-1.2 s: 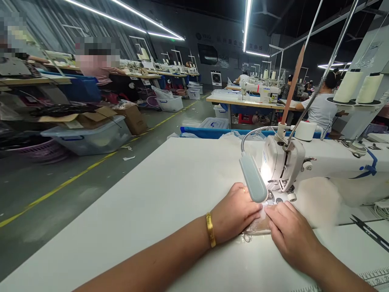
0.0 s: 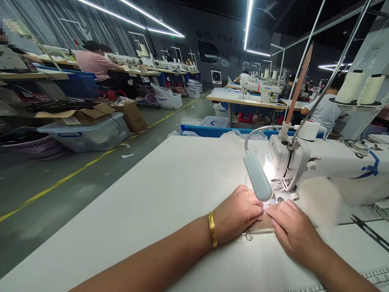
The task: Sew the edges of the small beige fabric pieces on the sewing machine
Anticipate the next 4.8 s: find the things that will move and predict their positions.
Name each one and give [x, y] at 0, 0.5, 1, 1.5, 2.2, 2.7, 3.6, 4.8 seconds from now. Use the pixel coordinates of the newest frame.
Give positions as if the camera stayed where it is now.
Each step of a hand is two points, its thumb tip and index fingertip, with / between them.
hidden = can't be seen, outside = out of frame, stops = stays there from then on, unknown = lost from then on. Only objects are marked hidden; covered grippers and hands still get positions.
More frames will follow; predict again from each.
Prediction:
small sheer beige fabric piece: hidden hidden hidden hidden [289, 232] [271, 223] [263, 234] [263, 220]
left hand: [264, 213]/[263, 220] [262, 204]/[261, 207] [260, 200]/[261, 200] unknown
right hand: [278, 218]/[266, 216] [278, 211]/[269, 204] [279, 224]/[270, 220] [315, 225]/[305, 212] [308, 273]/[289, 254] [300, 252]/[287, 240] [268, 233]/[261, 231] [271, 216]/[273, 222]

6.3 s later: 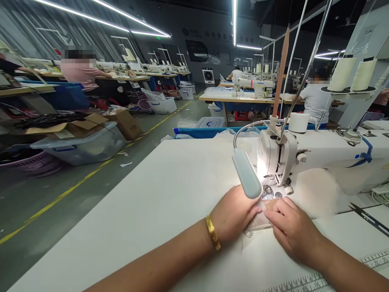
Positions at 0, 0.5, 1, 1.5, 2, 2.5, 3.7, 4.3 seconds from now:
small sheer beige fabric piece: [260, 213] [260, 212] [259, 212] [260, 212] [261, 210] [261, 209] [262, 206] [263, 205]
right hand: [279, 220]/[265, 223] [279, 220]/[262, 218] [279, 221]/[269, 227] [279, 219]/[264, 220] [277, 215]/[265, 216] [278, 216]/[262, 212] [275, 214]/[263, 213] [276, 217]/[264, 220]

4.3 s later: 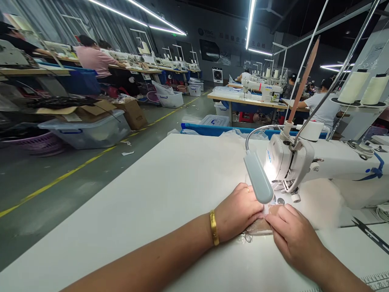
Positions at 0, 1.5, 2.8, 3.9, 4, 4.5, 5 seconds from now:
small sheer beige fabric piece: [266, 209] [267, 205] [267, 192] hidden hidden hidden hidden
small sheer beige fabric piece: hidden hidden hidden [275, 223] [274, 221] [275, 223] [264, 228]
left hand: [263, 212]/[259, 217] [260, 204]/[262, 215] [271, 209]/[275, 217] [262, 249]/[260, 248] [264, 245]/[261, 246] [262, 264]/[256, 261] [248, 222]/[248, 229]
right hand: [278, 224]/[266, 225] [278, 216]/[265, 210] [313, 254]/[301, 237] [308, 258]/[297, 249] [295, 255]/[286, 248] [288, 252]/[288, 266] [288, 228]/[281, 231]

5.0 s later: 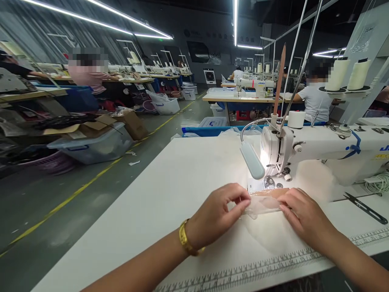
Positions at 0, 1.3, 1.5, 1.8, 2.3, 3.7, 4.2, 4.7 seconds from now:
small sheer beige fabric piece: [263, 205] [267, 203] [267, 202] [266, 203] [271, 214] [262, 201] [254, 208] [246, 216]
left hand: [248, 200]/[249, 206] [258, 205]/[264, 200] [260, 209]/[260, 204] [259, 203]/[261, 208] [271, 216]/[263, 218] [261, 192]/[254, 201] [258, 228]/[256, 211] [255, 206]/[247, 205]
right hand: [283, 204]/[278, 207] [281, 210]/[275, 213] [280, 210]/[272, 212] [279, 210]/[272, 213] [283, 207]/[264, 219] [267, 194]/[270, 203] [190, 208]/[200, 192] [248, 211]/[257, 221]

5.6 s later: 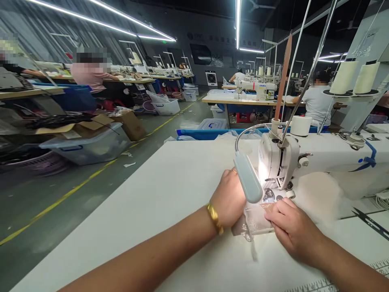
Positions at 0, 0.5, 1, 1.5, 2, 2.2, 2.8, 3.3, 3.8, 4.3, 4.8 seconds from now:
small sheer beige fabric piece: [254, 217] [261, 213] [262, 212] [262, 212] [262, 212] [262, 211] [263, 208] [264, 207] [263, 208] [264, 205] [266, 203]
left hand: [252, 190]/[252, 198] [264, 213]/[260, 206] [263, 213]/[260, 208] [263, 214]/[260, 208] [262, 214]/[260, 206] [262, 209]/[261, 206] [259, 210]/[255, 223] [259, 208]/[259, 216] [260, 211]/[260, 220] [258, 208]/[256, 220] [256, 203]/[254, 217]
right hand: [279, 221]/[266, 224] [278, 217]/[267, 222] [276, 217]/[266, 221] [275, 217]/[264, 222] [274, 216]/[265, 221] [273, 215]/[267, 221] [275, 215]/[273, 226] [276, 218]/[264, 221] [277, 219]/[265, 223] [275, 215]/[264, 216] [275, 211]/[266, 211]

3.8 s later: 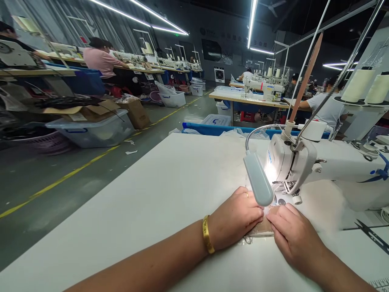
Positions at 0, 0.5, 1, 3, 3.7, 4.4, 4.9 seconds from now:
small sheer beige fabric piece: hidden hidden hidden hidden [270, 228] outside [258, 228]
left hand: [263, 213]/[262, 223] [261, 210]/[258, 222] [259, 205]/[256, 219] [246, 188]/[250, 190] [261, 257]/[266, 257] outside [258, 224]/[254, 227]
right hand: [279, 224]/[267, 227] [277, 220]/[265, 220] [277, 215]/[267, 215] outside/[302, 283] outside/[290, 271] [308, 279]/[295, 248] [266, 225]/[266, 236]

